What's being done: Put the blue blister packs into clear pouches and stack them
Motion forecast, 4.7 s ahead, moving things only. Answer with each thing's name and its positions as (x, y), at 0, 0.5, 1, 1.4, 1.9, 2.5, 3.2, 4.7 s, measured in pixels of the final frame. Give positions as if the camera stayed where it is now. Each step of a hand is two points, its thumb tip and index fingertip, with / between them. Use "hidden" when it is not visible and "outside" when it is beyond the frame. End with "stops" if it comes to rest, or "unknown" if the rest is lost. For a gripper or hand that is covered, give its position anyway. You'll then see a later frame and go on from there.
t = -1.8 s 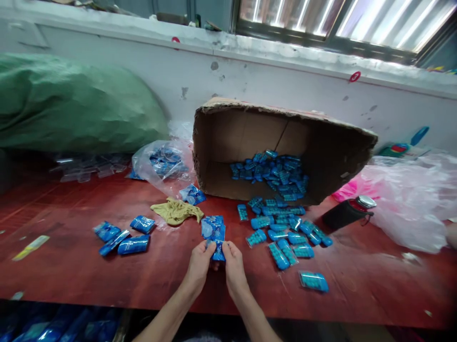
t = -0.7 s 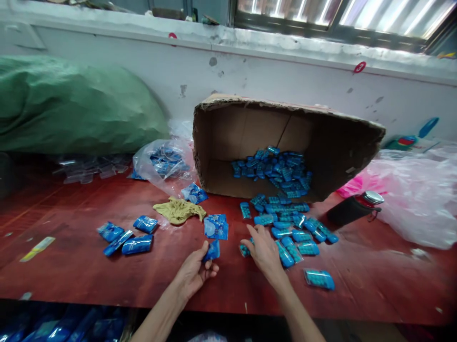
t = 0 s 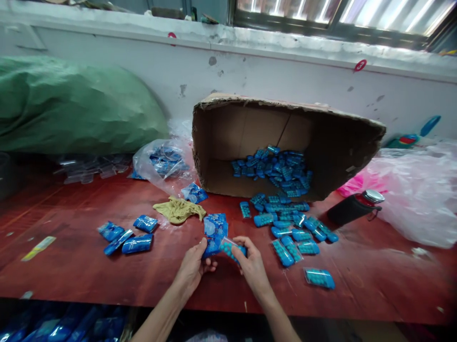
blue blister pack: (233, 250) (233, 250) (232, 251) (233, 250) (231, 254) (218, 253) (221, 255) (223, 250)
left hand: (208, 238)/(211, 249) (205, 236)/(208, 250) (206, 237)/(208, 249) (207, 239)/(209, 250) (211, 239)/(212, 245) (214, 240)/(219, 236) (215, 246)/(223, 242) (230, 254)/(232, 250)
right hand: (234, 247)/(233, 243) (233, 248)/(232, 243) (231, 250)/(228, 245) (232, 250)/(229, 244) (229, 251)/(227, 247) (225, 255)/(223, 247) (223, 270)/(227, 241) (232, 258)/(228, 243)

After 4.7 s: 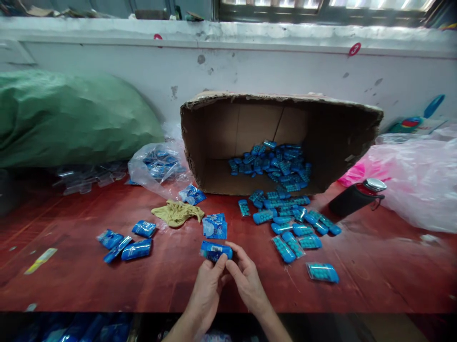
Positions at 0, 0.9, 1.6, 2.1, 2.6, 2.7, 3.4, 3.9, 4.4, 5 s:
blue printed plastic sleeve: (216, 252) (221, 257) (222, 257) (218, 258) (224, 251) (226, 248) (220, 252) (221, 253) (216, 256) (170, 252)
blue blister pack: (218, 252) (221, 257) (223, 258) (219, 259) (226, 252) (228, 250) (222, 254) (222, 253) (215, 254) (170, 252)
left hand: (226, 255)/(229, 251) (218, 249)/(221, 242) (215, 246)/(218, 251) (218, 252)/(221, 249) (181, 213)/(177, 206) (180, 215)/(178, 208) (217, 241)/(219, 244) (219, 247)/(223, 242) (216, 248)/(215, 246) (169, 248)/(157, 241)
right hand: (229, 259)/(225, 243) (228, 262)/(226, 249) (227, 259)/(227, 254) (222, 263)/(225, 258) (232, 253)/(232, 248) (234, 252)/(233, 248) (225, 258)/(227, 249) (225, 263)/(228, 249) (228, 255)/(227, 244) (214, 253)/(210, 249)

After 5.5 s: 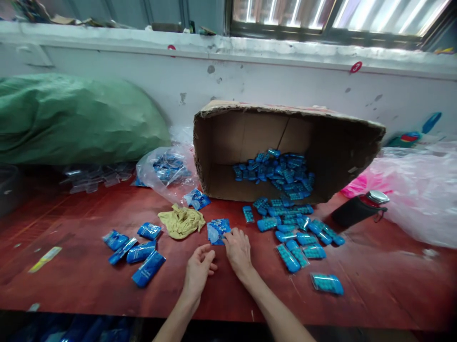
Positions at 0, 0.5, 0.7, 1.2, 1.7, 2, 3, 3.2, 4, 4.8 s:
blue printed plastic sleeve: hidden hidden hidden (219, 233) (218, 250) (217, 245) (216, 248) (214, 249) (216, 251) (219, 255)
blue blister pack: (248, 214) (248, 214) (248, 214) (248, 214) (248, 214) (248, 214) (246, 210) (242, 214) (249, 241) (249, 241)
left hand: (213, 250)/(211, 246) (184, 224)/(181, 215) (187, 226)/(188, 220) (201, 234)/(197, 225) (219, 247)/(220, 249) (220, 242)/(219, 245) (216, 244)/(214, 251) (212, 247)/(212, 252) (214, 251)/(215, 254) (220, 253)/(221, 254)
right hand: (227, 239)/(224, 236) (191, 223)/(188, 218) (192, 221)/(187, 221) (229, 235)/(227, 235) (222, 247)/(220, 244) (222, 244)/(222, 252) (242, 215)/(245, 206) (243, 219)/(244, 206) (229, 253)/(227, 237) (230, 255)/(226, 236)

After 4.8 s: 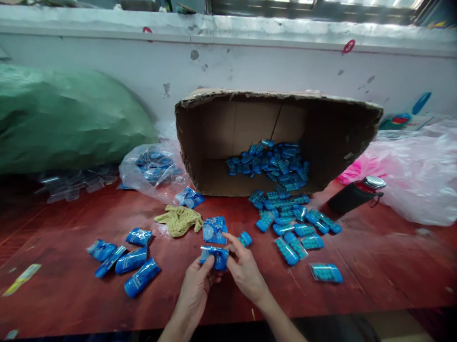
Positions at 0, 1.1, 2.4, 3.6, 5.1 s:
blue printed plastic sleeve: (214, 257) (210, 256) (203, 252) (206, 258) (219, 270)
blue blister pack: (245, 239) (230, 258) (225, 261) (223, 272) (222, 274)
left hand: (215, 255)/(216, 256) (203, 253)/(206, 261) (196, 248)/(200, 250) (200, 251)/(201, 254) (217, 264)/(224, 254)
right hand: (225, 256)/(221, 236) (235, 251)/(235, 252) (228, 254)/(229, 257) (225, 262)/(225, 262) (221, 296)/(220, 245)

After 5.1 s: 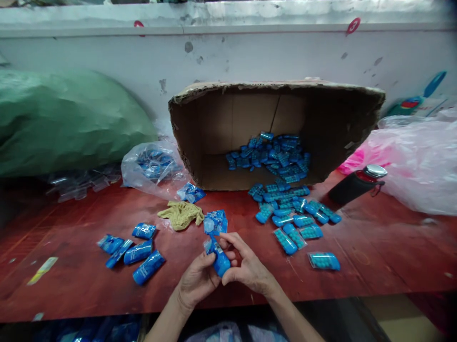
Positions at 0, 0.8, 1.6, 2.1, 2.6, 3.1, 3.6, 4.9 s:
blue printed plastic sleeve: (219, 259) (221, 257) (137, 251) stops
blue blister pack: (221, 263) (223, 259) (137, 251) stops
blue printed plastic sleeve: hidden hidden hidden hidden (216, 226) (217, 242) (221, 243) (209, 256)
blue blister pack: (324, 260) (324, 260) (324, 260) (324, 260) (324, 260) (324, 260) (324, 260) (224, 261)
left hand: (217, 254)/(223, 244) (223, 256)/(228, 249) (183, 220)/(174, 209) (195, 227)/(195, 225) (209, 230)/(203, 225) (217, 240)/(216, 238) (226, 245)/(223, 244) (202, 247)/(207, 259)
right hand: (219, 282)/(218, 237) (226, 269)/(223, 241) (200, 225)/(200, 214) (215, 229)/(214, 226) (228, 234)/(222, 232) (221, 241)/(217, 245) (228, 242)/(223, 252) (222, 252)/(221, 248)

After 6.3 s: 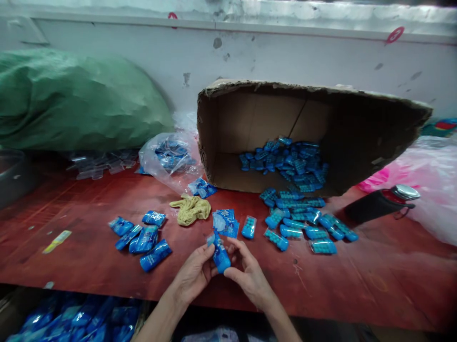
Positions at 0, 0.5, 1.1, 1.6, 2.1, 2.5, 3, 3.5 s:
blue printed plastic sleeve: (220, 255) (222, 259) (190, 242) (149, 221) stops
blue blister pack: (221, 259) (224, 264) (190, 242) (149, 221) stops
blue blister pack: (249, 227) (249, 227) (249, 227) (248, 218) stops
blue printed plastic sleeve: hidden hidden hidden (224, 220) (222, 226) (219, 242) stops
left hand: (216, 245)/(223, 245) (219, 254)/(224, 245) (183, 238)/(191, 235) (205, 244)/(207, 241) (221, 237)/(218, 236) (219, 241)/(220, 242) (221, 236)/(220, 241) (218, 240)/(218, 245)
right hand: (226, 269)/(227, 239) (227, 276)/(229, 235) (231, 261)/(228, 239) (234, 227)/(230, 230) (230, 239)/(226, 241) (224, 243)/(223, 233) (225, 239)/(225, 247) (232, 232)/(230, 244)

